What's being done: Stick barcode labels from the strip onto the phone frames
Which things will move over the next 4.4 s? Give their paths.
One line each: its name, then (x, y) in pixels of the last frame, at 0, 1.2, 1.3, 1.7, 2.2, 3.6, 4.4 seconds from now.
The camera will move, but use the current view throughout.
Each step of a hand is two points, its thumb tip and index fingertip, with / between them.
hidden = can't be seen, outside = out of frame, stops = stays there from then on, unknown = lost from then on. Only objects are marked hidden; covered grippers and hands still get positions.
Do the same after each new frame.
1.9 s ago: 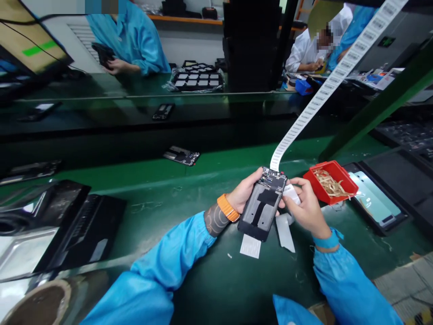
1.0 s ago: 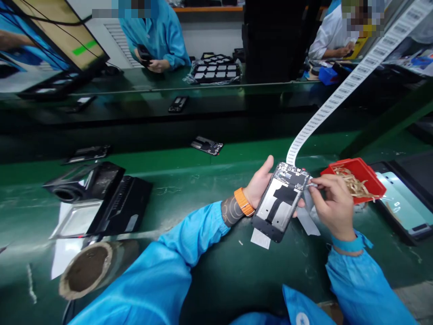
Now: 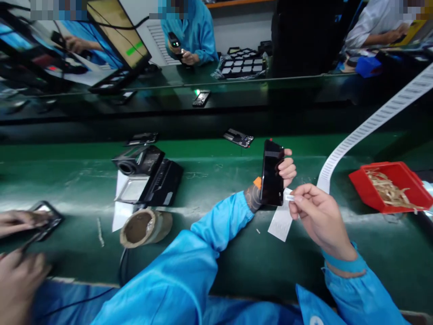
black phone frame: (273, 173) (265, 148) (258, 155) (268, 199) (274, 204) (277, 211) (290, 197)
white sticker sheet: (281, 219) (281, 219) (281, 219) (289, 199) (304, 194) (299, 193) (270, 214)
left hand: (282, 152)/(291, 155) (241, 123)/(263, 129) (236, 126)/(261, 129) (275, 185)/(291, 185) (284, 192)/(299, 191) (285, 171)/(300, 190) (300, 150)/(302, 162)
right hand: (298, 194)/(301, 198) (295, 196)/(298, 190) (292, 199)/(295, 191) (303, 186)/(303, 188) (307, 189)/(310, 187) (309, 187)/(305, 192) (296, 186)/(301, 189)

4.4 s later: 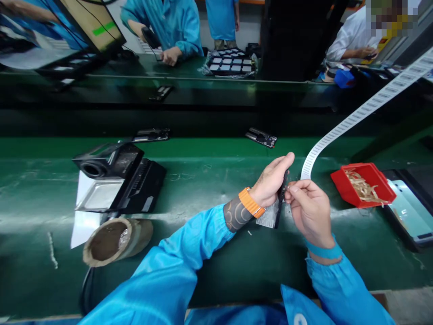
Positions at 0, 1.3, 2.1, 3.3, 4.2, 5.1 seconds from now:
black phone frame: (281, 197) (283, 195) (279, 180) (224, 89) stops
black phone frame: (261, 137) (261, 137) (261, 137) (261, 137) (308, 190) (280, 183)
left hand: (294, 151)/(294, 163) (303, 160)/(294, 165) (315, 167)/(300, 154) (279, 138)/(286, 118) (299, 187)/(298, 170) (282, 149)/(294, 169)
right hand: (291, 186)/(295, 189) (285, 191)/(292, 195) (286, 196)/(294, 200) (327, 185)/(323, 187) (302, 172)/(294, 174) (295, 191)/(295, 194)

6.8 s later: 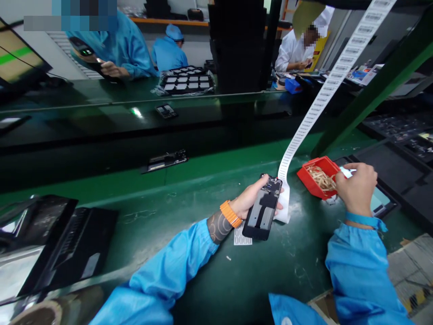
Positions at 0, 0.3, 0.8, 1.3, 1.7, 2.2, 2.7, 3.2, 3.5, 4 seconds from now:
black phone frame: (263, 208) (264, 211) (254, 208) (258, 205) (261, 210) (266, 205) (264, 209) (264, 209) (261, 208) (235, 188)
long white barcode label strip: (323, 97) (323, 97) (283, 92) (311, 100) (312, 110) (301, 101) (314, 101) (302, 104) (295, 100) (297, 136)
small barcode label: hidden hidden hidden hidden hidden hidden hidden hidden (298, 178) (230, 224)
left hand: (266, 173)/(283, 192) (269, 189)/(286, 195) (254, 180)/(276, 195) (258, 180)/(279, 184) (256, 175)/(283, 186) (249, 170)/(279, 184) (254, 175)/(283, 187) (253, 172)/(282, 184) (262, 179)/(274, 194) (235, 168)/(237, 171)
right hand: (339, 171)/(340, 171) (297, 179)/(298, 174) (283, 190)/(284, 180) (280, 191)/(282, 183) (288, 187)/(282, 185) (292, 187)/(289, 187) (289, 189)/(286, 180) (289, 189)/(283, 191) (300, 181)/(301, 181) (228, 222)/(237, 227)

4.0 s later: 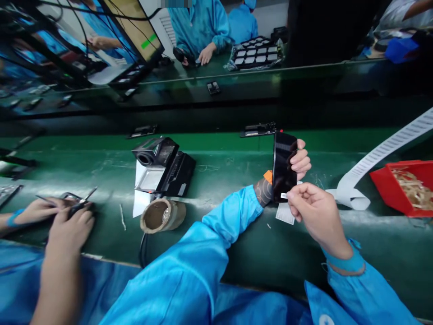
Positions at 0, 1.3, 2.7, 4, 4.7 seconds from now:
black phone frame: (284, 168) (274, 184) (277, 195) (309, 182) (316, 178)
white sticker sheet: (286, 213) (295, 197) (295, 203) (297, 213) (293, 210)
left hand: (294, 146)/(300, 148) (278, 165)/(297, 171) (286, 154)/(299, 180) (327, 150)/(313, 152) (334, 163)/(319, 144)
right hand: (284, 192)/(290, 200) (303, 182)/(307, 183) (321, 179)/(321, 183) (322, 181)/(326, 185) (315, 190)/(319, 193)

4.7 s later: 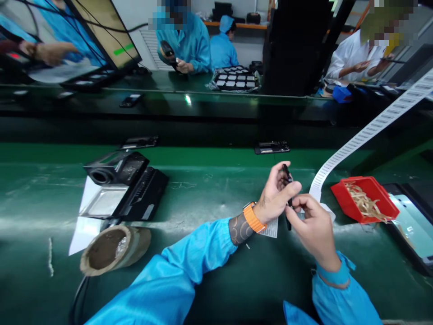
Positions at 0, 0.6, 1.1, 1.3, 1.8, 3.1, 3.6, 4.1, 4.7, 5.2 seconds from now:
black phone frame: (288, 197) (224, 155) (170, 118) (146, 103) stops
black phone frame: (272, 147) (272, 147) (272, 147) (284, 147) (302, 180) (270, 197) (277, 173) (287, 207) (285, 209) (275, 194)
right hand: (289, 207)/(292, 209) (328, 195)/(326, 198) (313, 200)/(309, 203) (310, 200)/(306, 204) (316, 190)/(321, 177) (289, 194)/(289, 194) (277, 211)/(288, 208) (311, 204)/(304, 200) (292, 202)/(288, 202) (369, 202)/(363, 208)

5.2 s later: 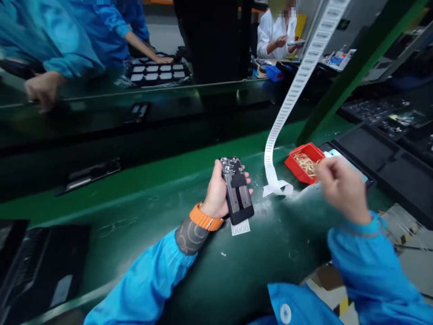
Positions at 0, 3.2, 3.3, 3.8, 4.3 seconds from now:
black phone frame: (237, 190) (220, 185) (220, 186) (221, 182) (233, 177)
small barcode label: hidden (231, 202) (227, 206) (223, 218) hidden
left hand: (221, 161)/(247, 167) (222, 159)/(234, 154) (223, 161)/(236, 152) (215, 157)/(231, 144) (211, 149)/(220, 155)
right hand: (308, 168)/(306, 175) (234, 197)/(238, 201) (226, 205)/(232, 208) (223, 214)/(227, 219) (244, 185)/(243, 180)

